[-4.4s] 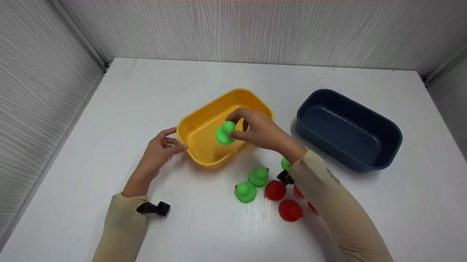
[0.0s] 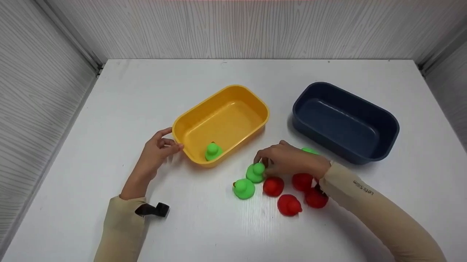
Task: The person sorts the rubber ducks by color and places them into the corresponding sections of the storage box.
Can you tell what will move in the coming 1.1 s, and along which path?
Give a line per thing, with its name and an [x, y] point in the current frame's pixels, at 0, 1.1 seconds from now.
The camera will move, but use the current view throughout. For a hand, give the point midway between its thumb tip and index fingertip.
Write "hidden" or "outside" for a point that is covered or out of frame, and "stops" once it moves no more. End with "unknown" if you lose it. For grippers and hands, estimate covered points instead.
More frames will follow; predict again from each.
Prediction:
green rubber duck: [256, 172] [271, 143]
right hand: [256, 168] [272, 139]

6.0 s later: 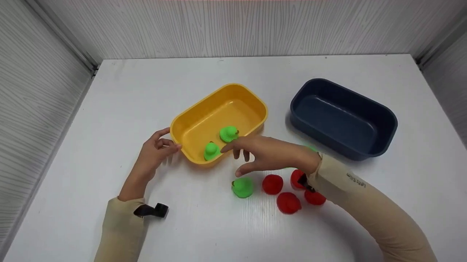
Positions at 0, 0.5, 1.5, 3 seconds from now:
green rubber duck: [242, 187] [242, 187] [241, 188] [252, 150]
right hand: [226, 161] [232, 180] [237, 183] [247, 146]

